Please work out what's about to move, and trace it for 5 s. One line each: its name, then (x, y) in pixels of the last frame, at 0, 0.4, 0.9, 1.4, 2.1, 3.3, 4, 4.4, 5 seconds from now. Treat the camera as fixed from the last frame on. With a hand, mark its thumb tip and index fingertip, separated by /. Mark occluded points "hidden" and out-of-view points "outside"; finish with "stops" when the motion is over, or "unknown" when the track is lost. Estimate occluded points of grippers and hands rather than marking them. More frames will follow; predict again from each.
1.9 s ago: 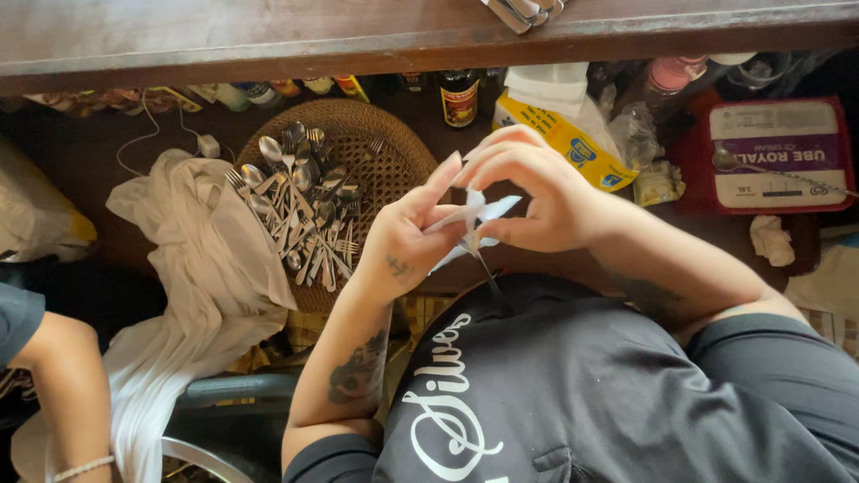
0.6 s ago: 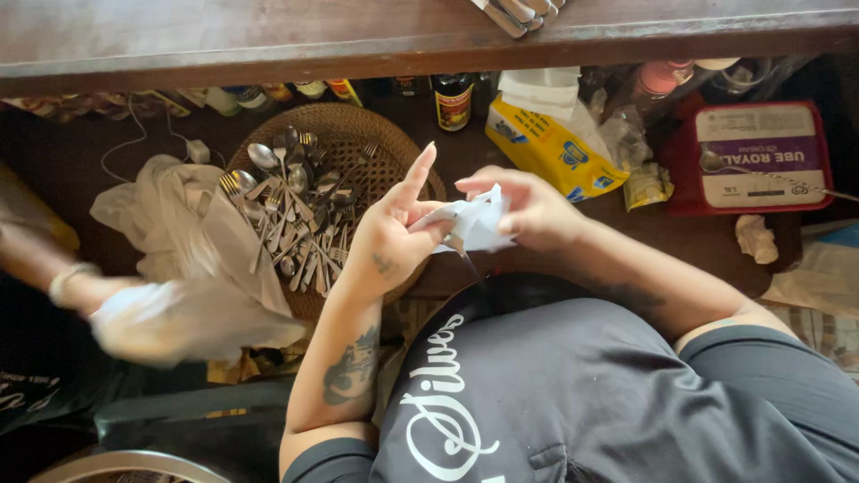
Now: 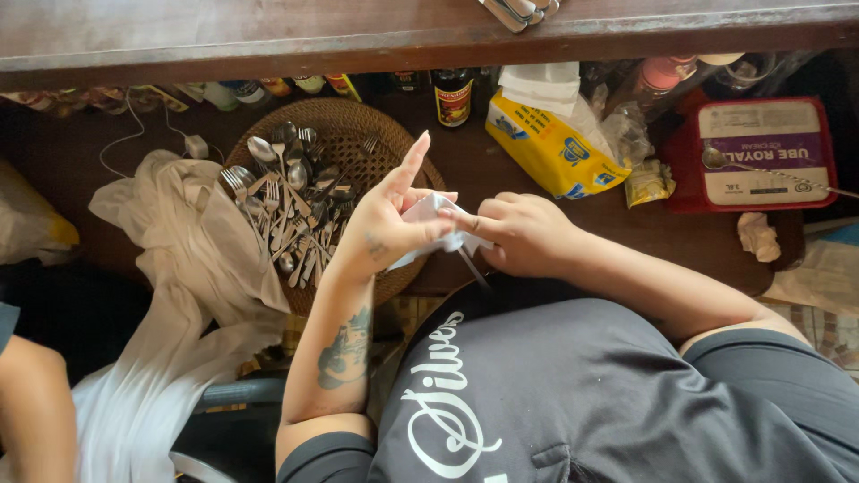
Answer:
white paper napkin: (443, 223) (472, 234) (445, 236) (471, 237) (439, 209) (426, 198) (408, 186) (412, 171) (424, 174)
metal spoon and fork set: (462, 252) (471, 248) (472, 243) (480, 258) (459, 236) (441, 217) (439, 192) (442, 174) (450, 180)
left hand: (438, 220)/(424, 140) (452, 216)/(442, 136) (456, 220)/(474, 202) (475, 250)/(475, 248) (422, 195)/(434, 197) (408, 176)/(424, 160) (393, 174)/(403, 154) (408, 168)/(414, 151) (422, 171)/(428, 142)
right hand: (488, 246)/(438, 212) (460, 212)/(454, 187) (465, 198)/(473, 189) (473, 214)/(478, 192) (467, 234)/(461, 195) (460, 233)/(426, 202) (462, 212)/(468, 228) (469, 198)/(482, 223) (478, 189)/(488, 207)

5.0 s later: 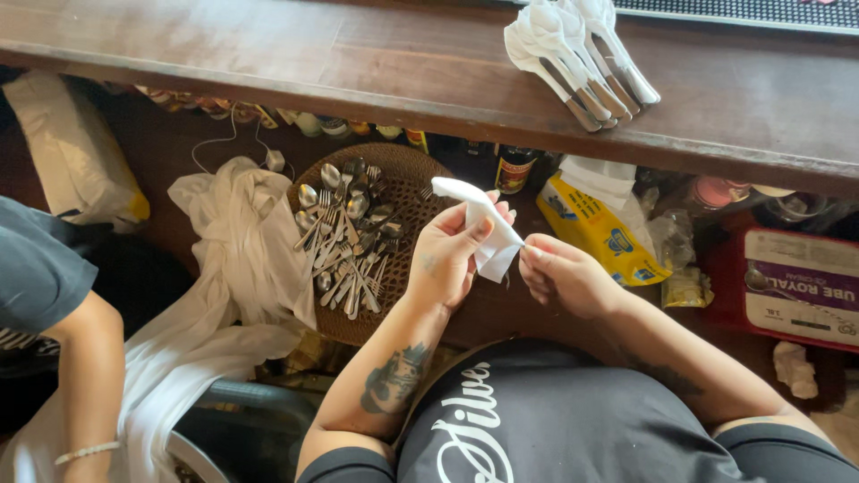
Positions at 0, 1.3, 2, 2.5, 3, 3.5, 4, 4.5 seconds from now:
white paper napkin: (485, 224) (500, 246) (487, 256) (442, 240) (429, 234) (427, 245) (413, 248) (421, 238)
metal spoon and fork set: (506, 233) (533, 267) (528, 282) (482, 266) (469, 261) (466, 272) (456, 282) (461, 265)
left hand: (484, 220)/(492, 197) (513, 248)/(517, 244) (503, 270)/(508, 264) (468, 260)/(475, 259) (456, 254)/(464, 254) (455, 262)/(461, 261) (445, 270)/(449, 271) (450, 258)/(458, 258)
right hand: (530, 246)/(536, 264) (564, 276)/(571, 302) (563, 298)/(553, 328) (509, 295)/(507, 293) (497, 290)/(505, 305) (496, 285)/(500, 308) (480, 299)/(471, 310) (484, 290)/(488, 298)

